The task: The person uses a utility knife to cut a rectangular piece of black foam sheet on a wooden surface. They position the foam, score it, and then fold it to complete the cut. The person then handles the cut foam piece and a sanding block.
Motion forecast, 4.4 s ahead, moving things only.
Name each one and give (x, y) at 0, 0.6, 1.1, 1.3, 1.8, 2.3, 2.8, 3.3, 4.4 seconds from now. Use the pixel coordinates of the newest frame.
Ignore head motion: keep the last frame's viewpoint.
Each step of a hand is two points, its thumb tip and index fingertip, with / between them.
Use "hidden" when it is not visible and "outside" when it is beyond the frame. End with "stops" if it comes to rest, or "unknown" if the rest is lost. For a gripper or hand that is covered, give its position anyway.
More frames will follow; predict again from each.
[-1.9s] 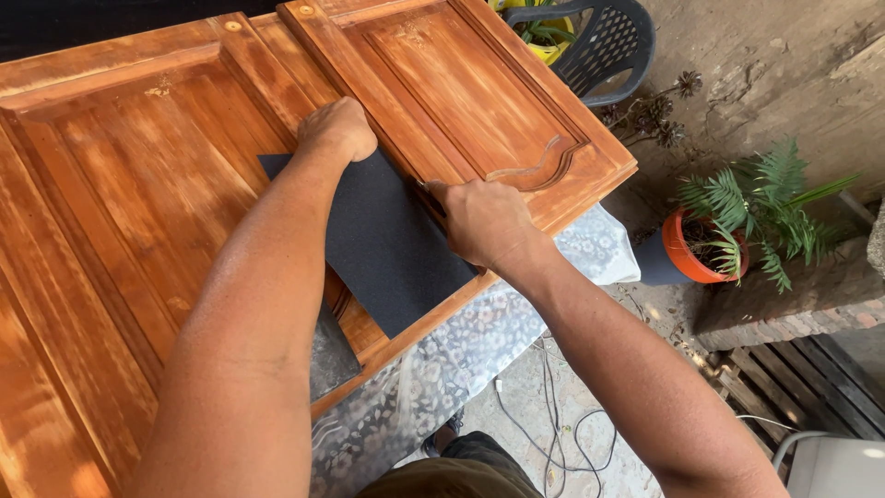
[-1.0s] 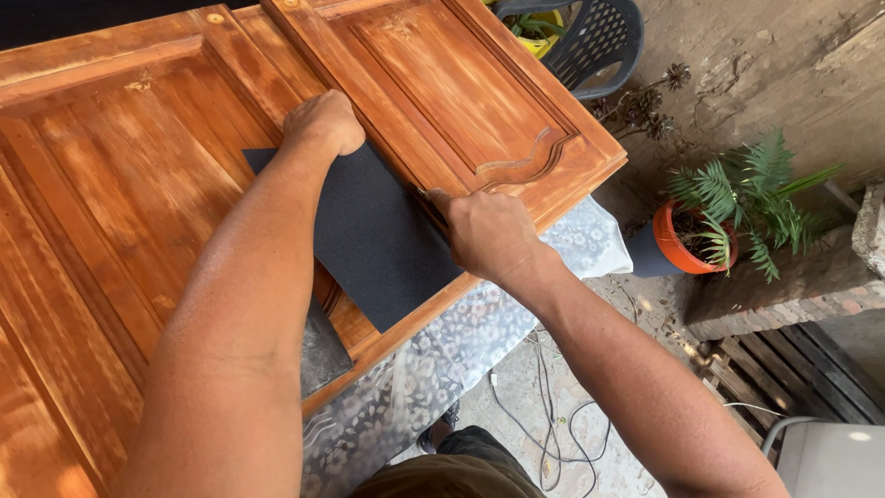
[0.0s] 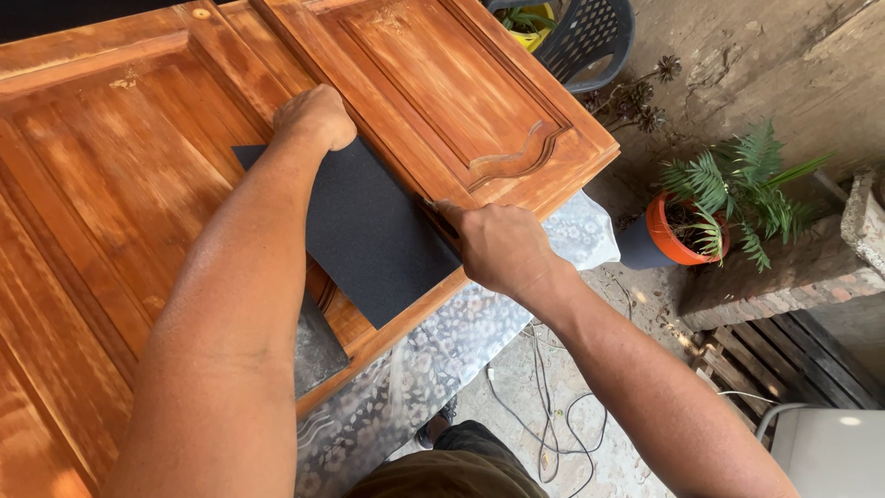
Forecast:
black foam sheet: (357, 227) (354, 226) (352, 225) (350, 224) (348, 224) (345, 224) (337, 221) stops
orange utility knife: (448, 228) (458, 240) (467, 248) (469, 251) (474, 259) (481, 268) (490, 278) (494, 281) (495, 289)
right hand: (482, 233)/(439, 198) (496, 254)/(454, 215) (503, 263)/(464, 227) (510, 267)/(467, 230) (508, 277)/(474, 238) (527, 291)/(477, 244) (515, 304)/(488, 262) (518, 311)/(490, 270) (519, 324)/(495, 279)

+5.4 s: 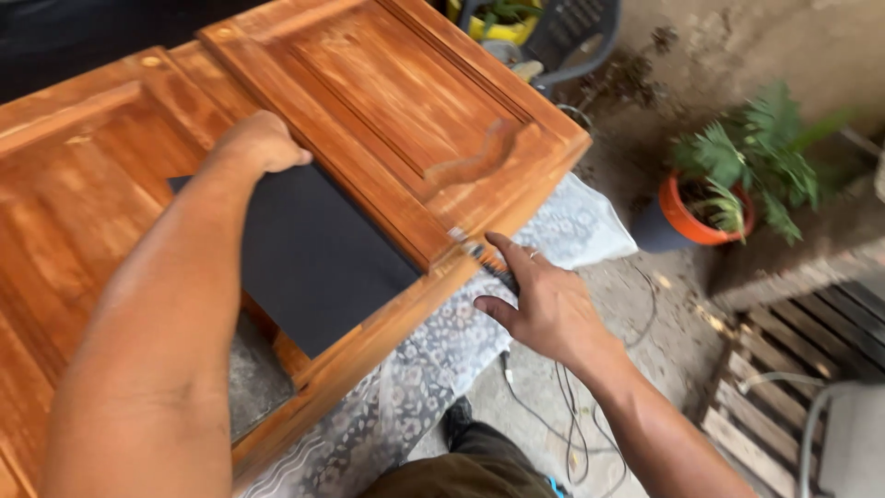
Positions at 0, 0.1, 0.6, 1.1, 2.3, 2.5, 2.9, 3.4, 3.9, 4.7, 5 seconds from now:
black foam sheet: (301, 253) (304, 255) (296, 259) (167, 279) (446, 78) (456, 90) (492, 72) (527, 137) (517, 162) (522, 159) (524, 159)
orange utility knife: (494, 263) (479, 243) (451, 245) (456, 249) hidden hidden hidden hidden hidden hidden hidden
left hand: (306, 155)/(287, 150) (306, 157)/(287, 151) (293, 163)/(281, 154) (116, 130)/(77, 109) (362, 94)/(333, 1) (374, 105)/(339, 19) (407, 101)/(387, 13) (507, 100)/outside (510, 116)/(497, 25) (487, 95)/(500, 51) (484, 95)/(501, 59)
right hand: (485, 310)/(491, 241) (469, 296)/(483, 237) (468, 239)/(467, 221) (479, 215)/(465, 217) (545, 111)/(551, 41) (548, 122)/(559, 54) (563, 113)/(617, 20) (509, 158)/outside (541, 141)/(525, 85) (538, 133)/(539, 102) (540, 134)/(541, 103)

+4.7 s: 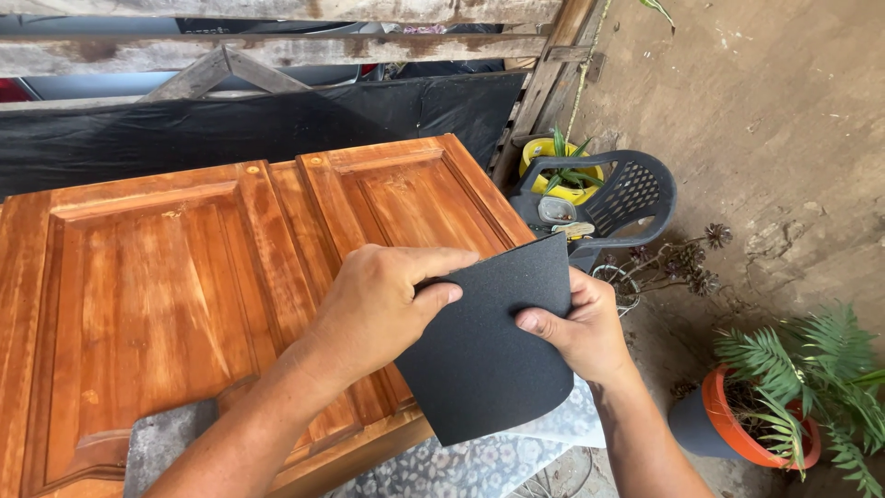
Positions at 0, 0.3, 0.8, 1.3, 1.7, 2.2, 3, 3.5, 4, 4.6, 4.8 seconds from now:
black foam sheet: (487, 339) (487, 340) (482, 355) (482, 367) (471, 350) (460, 348) (473, 369) (453, 353) (454, 342) (442, 313) (432, 303)
left hand: (456, 281)/(478, 249) (455, 280)/(478, 255) (448, 287)/(469, 264) (451, 286)/(475, 263) (431, 274)/(454, 249) (427, 274)/(450, 253) (443, 288)/(468, 266) (417, 276)/(438, 253) (417, 266)/(433, 240) (399, 251)/(414, 220) (388, 252)/(399, 222)
right hand: (515, 316)/(524, 288) (515, 319)/(523, 291) (519, 327)/(520, 311) (538, 266)/(540, 276) (533, 313)/(527, 310) (526, 327)/(520, 309) (518, 278)/(533, 285) (525, 339)/(521, 317) (535, 335)/(532, 301) (540, 348)/(529, 336) (535, 337)/(536, 350)

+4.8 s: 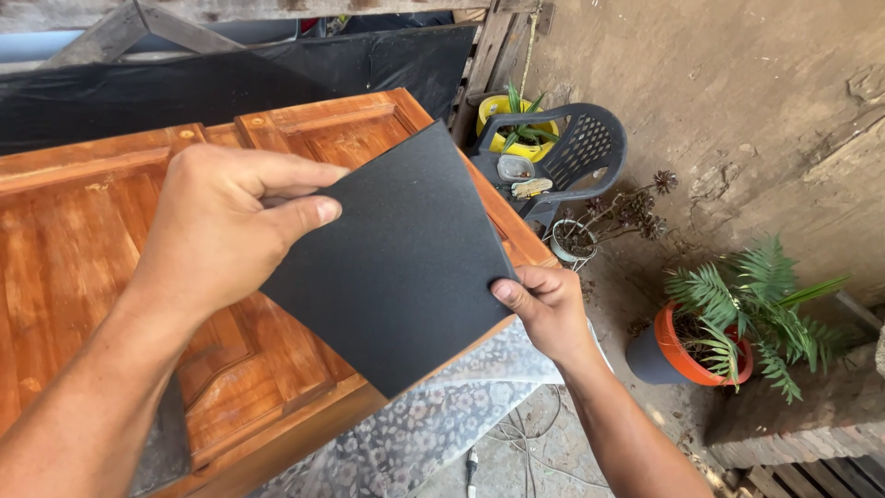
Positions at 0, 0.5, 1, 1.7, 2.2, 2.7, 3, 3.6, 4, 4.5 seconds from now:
black foam sheet: (390, 260) (364, 254) (365, 256) (408, 332) (401, 334) (398, 340) (401, 342) (387, 312) (376, 311) (357, 306)
left hand: (336, 208)/(345, 175) (293, 208)/(294, 170) (294, 211)/(298, 176) (381, 276)/(409, 252) (369, 269)/(393, 244) (376, 273)/(403, 254) (379, 270)/(403, 245) (355, 256)/(374, 227) (340, 251)/(360, 224) (304, 256)/(312, 216)
right hand: (496, 286)/(498, 300) (493, 295)/(495, 311) (494, 303)/(507, 319) (455, 222)/(461, 242) (471, 222)/(476, 243) (476, 211)/(487, 244) (478, 213)/(493, 241) (472, 261)/(466, 258) (467, 276)/(467, 283) (452, 291)/(492, 324)

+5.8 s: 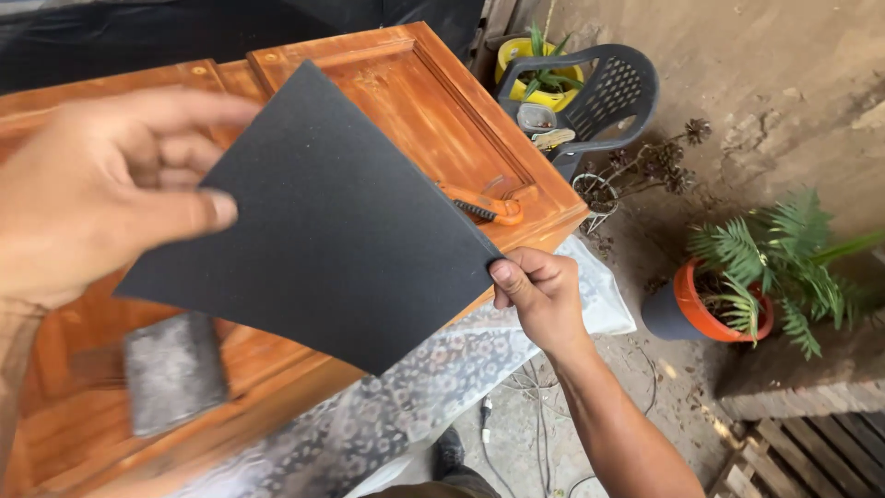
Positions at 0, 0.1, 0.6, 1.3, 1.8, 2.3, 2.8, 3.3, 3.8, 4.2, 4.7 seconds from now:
black foam sheet: (315, 224) (339, 230) (367, 261) (493, 184) (511, 180) stops
orange utility knife: (474, 205) (474, 205) (474, 205) (619, 166) (648, 251) (636, 247) (642, 237) (637, 218) (632, 214) (699, 198) (677, 211)
left hand: (234, 217)/(263, 118) (284, 219)/(305, 162) (458, 337)/(417, 246) (541, 209)/(552, 174) (563, 233)/(565, 193) (578, 231)/(563, 184) (561, 239)/(559, 175) (561, 236)/(556, 179) (563, 231)/(554, 183) (576, 243)/(558, 184) (574, 218)/(555, 188)
right hand: (494, 263)/(497, 295) (514, 248)/(515, 275) (460, 275)/(468, 306) (626, 176)/(614, 158) (640, 245)/(623, 240) (624, 260)/(611, 249) (631, 261)/(630, 233) (624, 243)/(622, 217) (622, 238)/(619, 213) (690, 223)/(694, 199) (664, 237)/(665, 207)

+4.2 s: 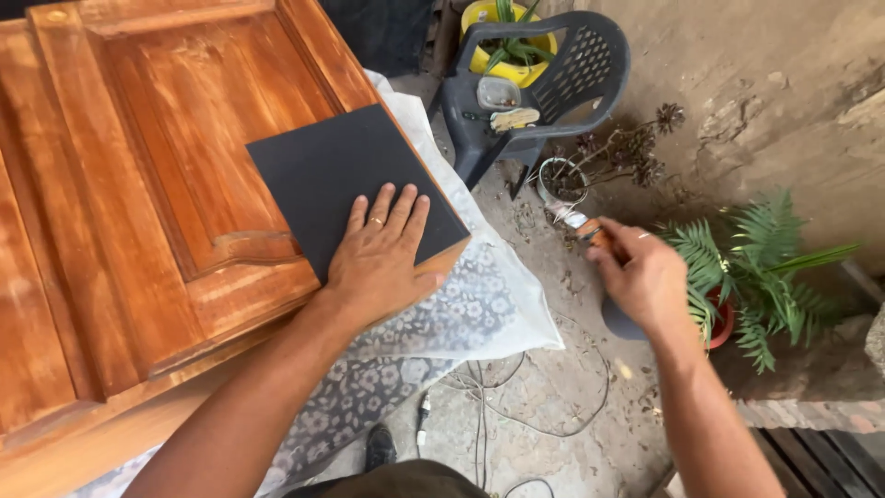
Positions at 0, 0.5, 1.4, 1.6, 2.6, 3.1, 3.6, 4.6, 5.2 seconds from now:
orange utility knife: (592, 232) (552, 254) (514, 226) (506, 223) (499, 224) (499, 218) (547, 189) (503, 205) (474, 198)
left hand: (437, 282)/(422, 204) (435, 251)/(424, 207) (441, 244)/(426, 211) (444, 252)/(427, 212) (451, 261)/(427, 208) (450, 257)/(429, 204) (448, 266)/(427, 207) (437, 219)/(428, 188) (447, 256)/(434, 210)
right hand: (591, 257)/(599, 226) (549, 277)/(554, 240) (522, 246)/(511, 216) (510, 243)/(497, 212) (502, 243)/(491, 212) (506, 239)/(493, 207) (548, 214)/(540, 181) (511, 222)/(497, 194) (476, 218)/(462, 187)

